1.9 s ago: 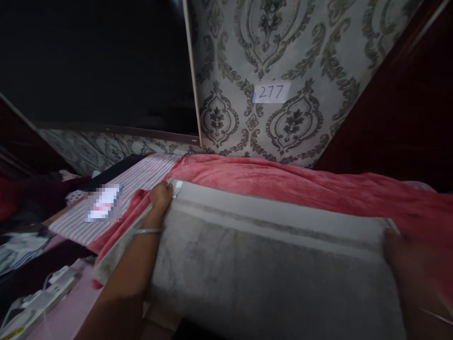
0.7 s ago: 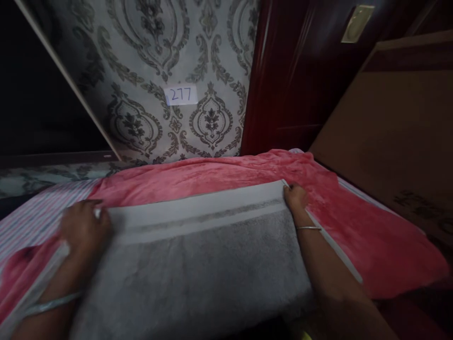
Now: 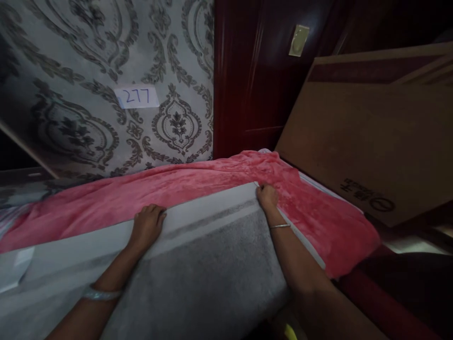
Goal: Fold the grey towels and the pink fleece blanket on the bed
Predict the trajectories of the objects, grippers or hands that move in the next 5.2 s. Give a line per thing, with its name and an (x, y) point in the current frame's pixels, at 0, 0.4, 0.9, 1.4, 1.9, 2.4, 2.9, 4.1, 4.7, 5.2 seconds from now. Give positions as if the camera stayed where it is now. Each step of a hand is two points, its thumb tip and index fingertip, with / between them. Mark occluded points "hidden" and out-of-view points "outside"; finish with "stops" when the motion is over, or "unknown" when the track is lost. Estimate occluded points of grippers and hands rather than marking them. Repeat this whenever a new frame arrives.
grey towel with pale stripes: (166, 274) (167, 268) (168, 274) (173, 277) (183, 281) (183, 276) (171, 289) (176, 288) (166, 284) (160, 274)
left hand: (163, 214)/(165, 211) (163, 212)/(163, 212) (158, 212)/(160, 214) (156, 214)/(158, 215) (159, 216)/(160, 217) (143, 231)/(144, 226) outside (32, 275)/(29, 259) (125, 256)/(126, 233) (127, 253)/(127, 231)
right hand: (261, 188)/(261, 188) (262, 188)/(262, 188) (262, 190)/(262, 189) (262, 191)/(263, 191) (262, 194)/(264, 195) (189, 223)/(183, 212) (172, 243)/(165, 230) (168, 244)/(163, 229) (202, 219)/(200, 205) (277, 209)/(273, 201)

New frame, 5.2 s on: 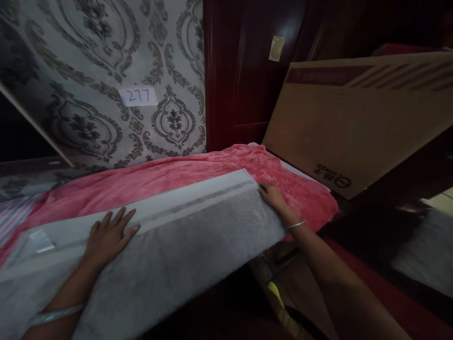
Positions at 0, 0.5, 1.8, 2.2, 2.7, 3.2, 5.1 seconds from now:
grey towel with pale stripes: (164, 244) (168, 241) (174, 236) (176, 247) (176, 247) (176, 247) (175, 260)
left hand: (136, 226)/(134, 211) (185, 213)/(185, 200) (250, 193)/(249, 180) (248, 194)/(247, 180) (201, 206)/(198, 193) (72, 253)/(73, 236) outside
right hand: (259, 190)/(256, 185) (278, 206)/(276, 206) (290, 212)/(286, 211) (237, 180)/(236, 173) (238, 185)/(238, 179) (240, 188)/(239, 182) unknown

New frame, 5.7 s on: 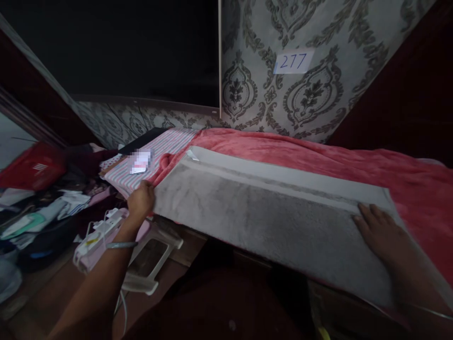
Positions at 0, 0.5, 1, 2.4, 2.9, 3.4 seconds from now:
left hand: (157, 191)/(151, 186) (188, 180)/(186, 167) (201, 177)/(196, 169) (191, 171)/(187, 163) (186, 155)/(180, 159) (189, 150)/(187, 149)

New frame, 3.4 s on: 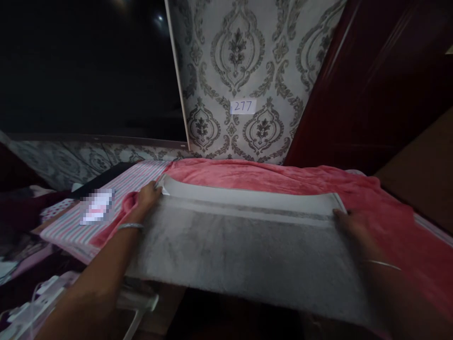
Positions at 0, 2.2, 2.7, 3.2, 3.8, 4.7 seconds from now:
grey towel with pale stripes: (242, 241) (248, 206) (243, 219) (243, 219) (268, 216) (275, 217)
left hand: (160, 187)/(158, 186) (146, 192)/(144, 196) (145, 211)/(142, 215) (159, 196)/(161, 191) (233, 211)/(237, 204) (207, 203)/(210, 194)

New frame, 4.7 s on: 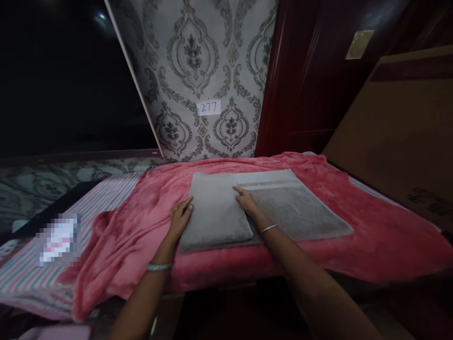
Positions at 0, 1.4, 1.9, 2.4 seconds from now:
left hand: (191, 207)/(192, 199) (199, 210)/(194, 203) (205, 192)/(200, 194) (201, 197)/(196, 196)
right hand: (236, 198)/(230, 187) (245, 202)/(244, 190) (243, 203)/(244, 191) (244, 208)/(245, 195)

